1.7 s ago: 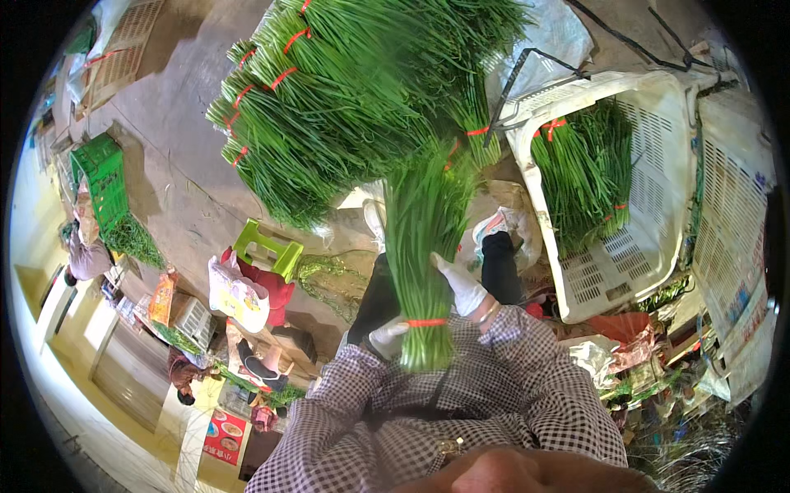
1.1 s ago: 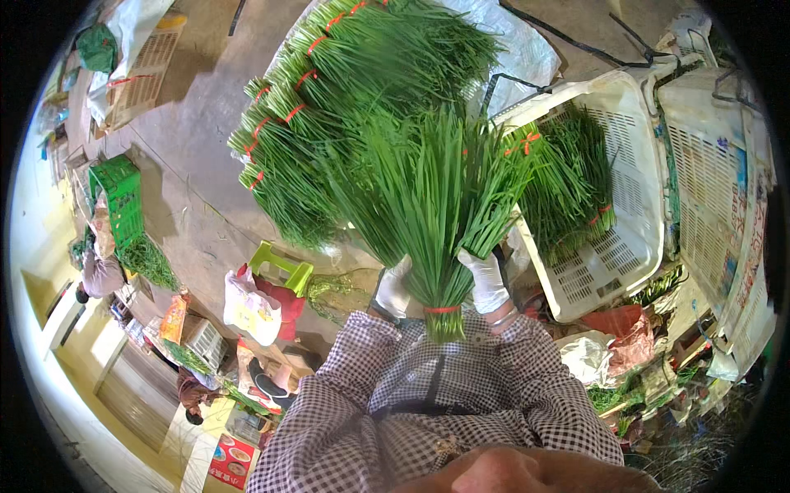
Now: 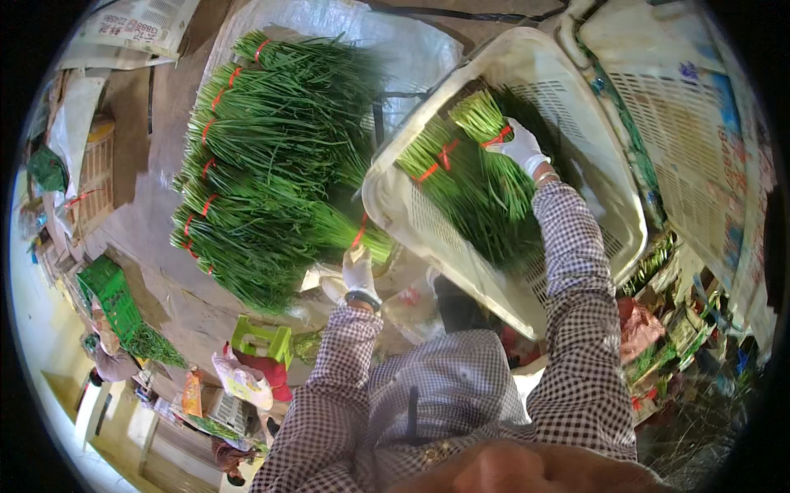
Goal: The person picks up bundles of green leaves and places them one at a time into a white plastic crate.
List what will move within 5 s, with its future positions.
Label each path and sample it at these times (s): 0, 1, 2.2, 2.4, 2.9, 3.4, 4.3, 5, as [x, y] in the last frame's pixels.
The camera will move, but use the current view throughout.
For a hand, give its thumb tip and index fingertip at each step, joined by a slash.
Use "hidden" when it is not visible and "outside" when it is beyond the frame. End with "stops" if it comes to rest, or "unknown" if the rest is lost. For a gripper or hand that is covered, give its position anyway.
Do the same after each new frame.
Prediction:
bundle of green leaves with red band: [331, 226] [328, 274] [389, 263] [409, 253] [529, 289] [549, 140] [540, 145] [540, 145]
bundle of green leaves with red band: hidden hidden hidden hidden hidden hidden [341, 171] [341, 192]
left hand: [366, 250]/[359, 246] [330, 313]/[368, 301] [363, 323]/[392, 305] [387, 315]/[405, 299] [485, 308]/[505, 305] [409, 185]/[377, 155] [410, 196]/[383, 164] [372, 303]/[355, 285]
right hand: [486, 147]/[502, 119] [437, 268]/[446, 236] [418, 312]/[423, 286] [445, 308]/[454, 284] [517, 352]/[519, 322] [518, 132]/[531, 110] [495, 153]/[492, 147] [383, 194]/[396, 153]

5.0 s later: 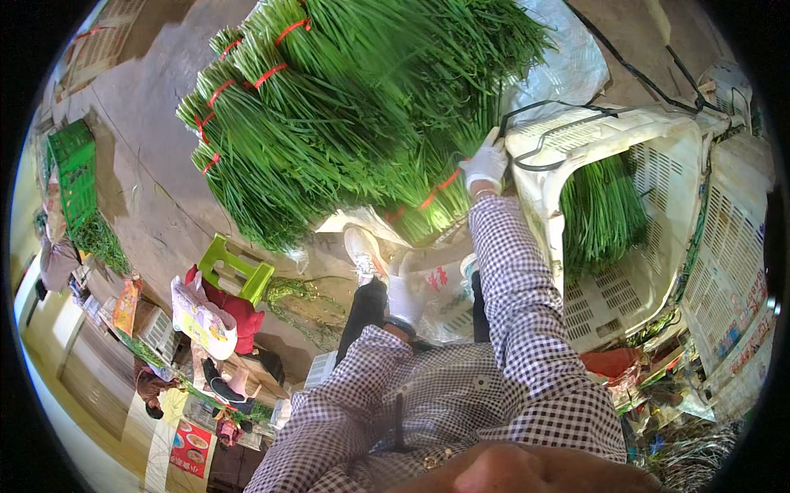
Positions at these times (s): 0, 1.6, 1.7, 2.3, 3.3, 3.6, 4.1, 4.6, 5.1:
bundle of green leaves with red band: [459, 142] [458, 314] [461, 320] [564, 329] [687, 376] [706, 336] [666, 318] [669, 299] [573, 245]
left hand: [420, 280]/[411, 253] [447, 336]/[452, 296] [448, 342]/[455, 301] [461, 359]/[465, 311] [624, 321]/[610, 323] [580, 269]/[559, 259] [534, 232]/[529, 219] [517, 242]/[509, 223] [529, 240]/[528, 228]
right hand: [464, 162]/[501, 128] [468, 336]/[471, 338] [465, 341]/[469, 342] [483, 331]/[500, 299] [601, 396]/[620, 393] [643, 341]/[676, 315] [626, 325]/[644, 297] [636, 320]/[642, 296] [588, 279]/[589, 271]

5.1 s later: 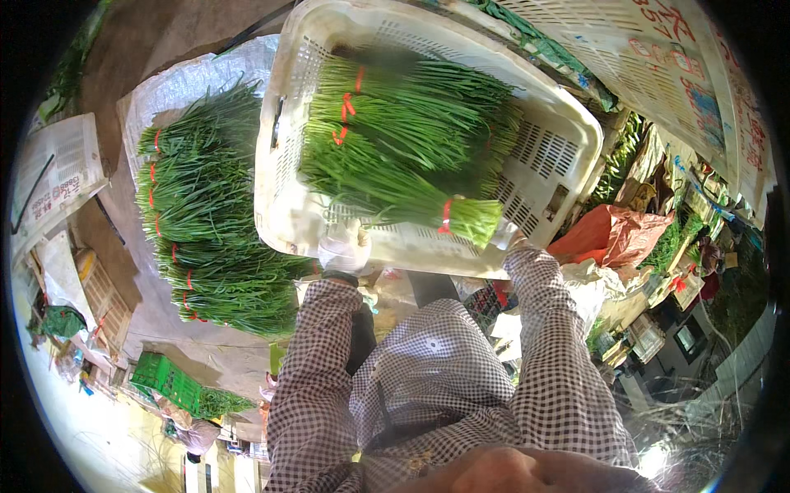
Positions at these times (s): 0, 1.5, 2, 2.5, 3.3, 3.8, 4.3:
bundle of green leaves with red band: [401, 197] [416, 194] [412, 192] [414, 192] [429, 199] stops
bundle of green leaves with red band: hidden hidden hidden hidden [262, 253] [279, 241] [263, 339]
left hand: [363, 231]/[356, 223] [358, 231]/[357, 222] [360, 231]/[356, 226] [358, 231]/[357, 223] [366, 248]/[358, 240] [342, 283]/[339, 273] [309, 291]/[326, 277]
right hand: [480, 185]/[484, 173] [473, 221]/[479, 190] [448, 203]/[446, 195] [429, 196]/[432, 189] [434, 307]/[433, 300] [320, 235]/[310, 199] [351, 329]/[344, 313]

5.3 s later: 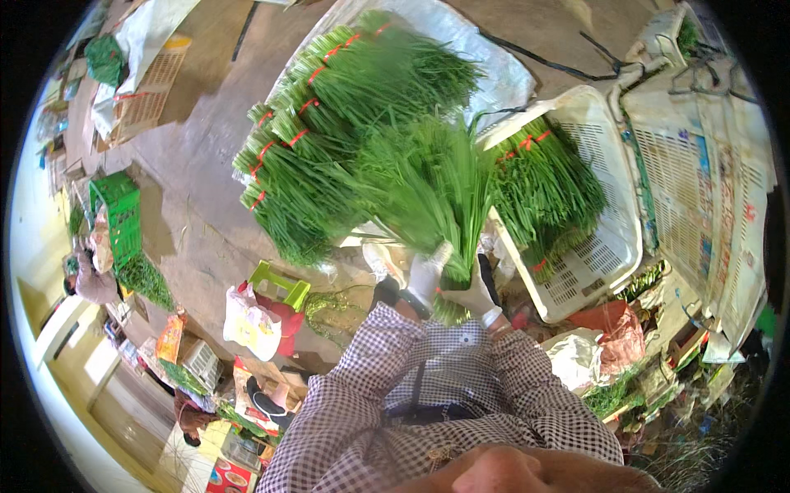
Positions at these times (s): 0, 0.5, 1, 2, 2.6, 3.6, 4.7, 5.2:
bundle of green leaves with red band: [442, 216] [504, 223] [538, 209] [544, 208] [534, 206] [538, 213] stops
bundle of green leaves with red band: [331, 154] [331, 154] [331, 154] [331, 154] [331, 154] [336, 156] [544, 225] [528, 210]
left hand: [451, 247]/[447, 238] [476, 239]/[474, 229] [495, 216]/[512, 217] [515, 224]/[541, 209] [527, 236]/[539, 218] [316, 137]/[288, 147] [552, 214]/[557, 189] [533, 205]/[529, 191]
right hand: [446, 290]/[465, 249] [490, 294]/[480, 262] [510, 291]/[535, 242] [541, 260]/[554, 238] [541, 260]/[558, 241] [478, 194]/[492, 177] [611, 207]/[605, 196] [531, 140]/[544, 129]

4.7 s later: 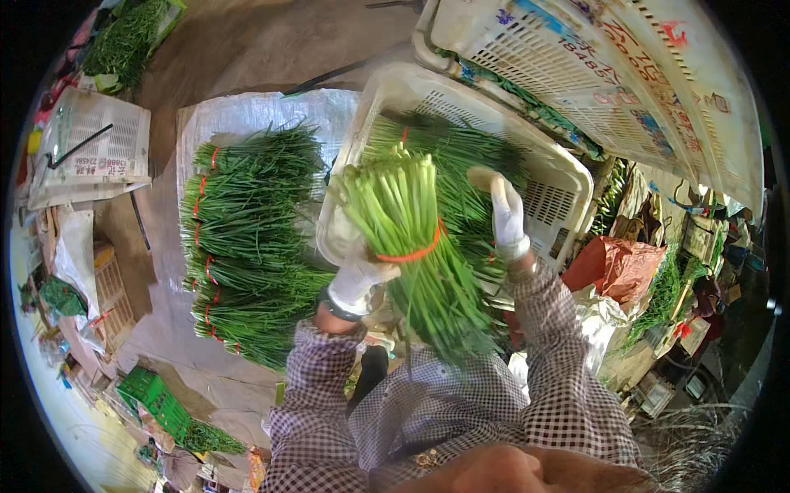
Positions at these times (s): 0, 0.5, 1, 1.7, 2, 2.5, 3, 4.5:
bundle of green leaves with red band: [420, 265] [428, 225] [431, 225] [466, 138] [458, 139] [456, 134] [460, 142] [460, 142]
left hand: [400, 266]/[401, 227] [418, 235]/[411, 220] [415, 249]/[406, 236] [422, 121]/[429, 128] [427, 119]/[422, 130] [420, 120]/[414, 131] [444, 152]/[432, 140] [354, 320]/[362, 316]
right hand: [493, 182]/[481, 173] [406, 148]/[414, 127] [408, 144]/[416, 122] [418, 166]/[414, 149] [423, 166]/[416, 155] [458, 155]/[463, 133] [456, 156]/[461, 135] [368, 323]/[369, 306]

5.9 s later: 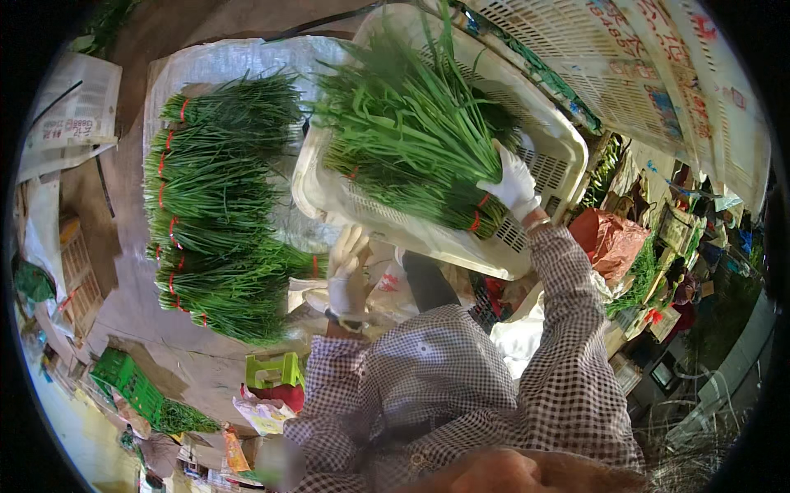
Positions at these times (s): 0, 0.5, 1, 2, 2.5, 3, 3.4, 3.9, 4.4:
bundle of green leaves with red band: [438, 136] [446, 159] [465, 156] [465, 156] [465, 156] [465, 156] [465, 156] [465, 156] [453, 145]
bundle of green leaves with red band: [281, 259] [281, 259] [306, 256] [314, 289] [315, 258] [375, 213] [471, 132] [457, 153] [391, 195]
left hand: [352, 258]/[349, 228] [312, 299]/[310, 290] [328, 270]/[318, 275] [340, 331]/[347, 307] [310, 302]/[322, 281] [362, 245]/[380, 224] [391, 235]/[388, 220] [445, 213]/[439, 206] [382, 225]/[403, 221]
right hand: [480, 182]/[497, 138] [498, 186]/[503, 160] [426, 265]/[415, 255] [334, 310]/[335, 293] [354, 280]/[353, 254] [413, 288]/[441, 209] [499, 162]/[508, 124] [479, 212]/[493, 161] [478, 152]/[482, 151]

